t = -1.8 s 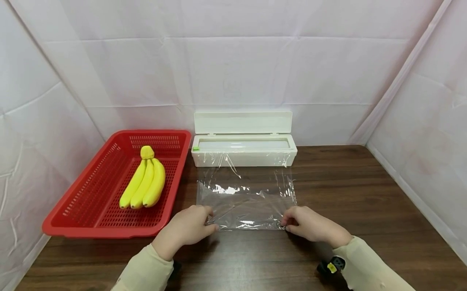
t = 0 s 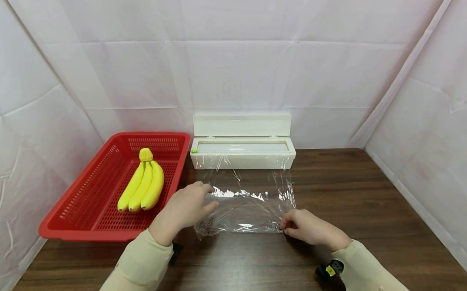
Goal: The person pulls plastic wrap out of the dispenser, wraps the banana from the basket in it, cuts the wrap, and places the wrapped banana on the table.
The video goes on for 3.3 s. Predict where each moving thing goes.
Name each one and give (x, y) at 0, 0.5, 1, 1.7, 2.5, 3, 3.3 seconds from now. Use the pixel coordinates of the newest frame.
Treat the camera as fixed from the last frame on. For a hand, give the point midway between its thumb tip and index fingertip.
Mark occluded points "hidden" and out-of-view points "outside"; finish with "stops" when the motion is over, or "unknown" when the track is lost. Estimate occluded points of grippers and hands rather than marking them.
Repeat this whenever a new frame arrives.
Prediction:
left hand: (217, 197) (215, 192) (213, 186) (209, 178) (203, 166) (197, 161) (194, 157)

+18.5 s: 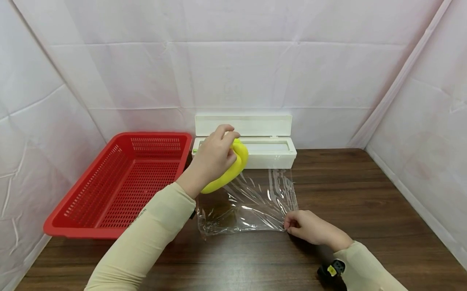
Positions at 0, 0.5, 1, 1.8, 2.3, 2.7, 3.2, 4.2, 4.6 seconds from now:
bunch of yellow bananas: (228, 170) (237, 174) (244, 180) (245, 183) (246, 181) (246, 180) (247, 179) (251, 180) (251, 180)
clear plastic wrap sheet: (247, 200) (248, 200) (249, 201) (249, 203) (248, 202) (250, 203) (250, 203) (253, 206) (254, 207)
left hand: (236, 143) (245, 150) (254, 157) (265, 164) (270, 165) (274, 168) (276, 168) (270, 173) (266, 178)

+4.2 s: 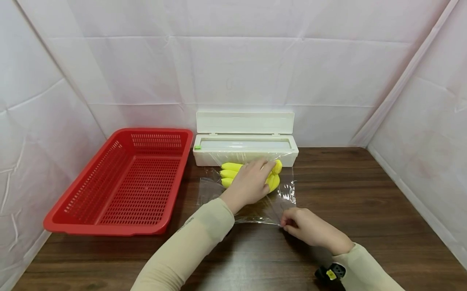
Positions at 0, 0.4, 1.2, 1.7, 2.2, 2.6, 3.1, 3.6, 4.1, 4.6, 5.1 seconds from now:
left hand: (272, 171) (268, 176) (257, 185) (253, 185) (250, 186) (247, 188) (245, 190) (242, 191) (236, 191) (232, 192) (228, 196)

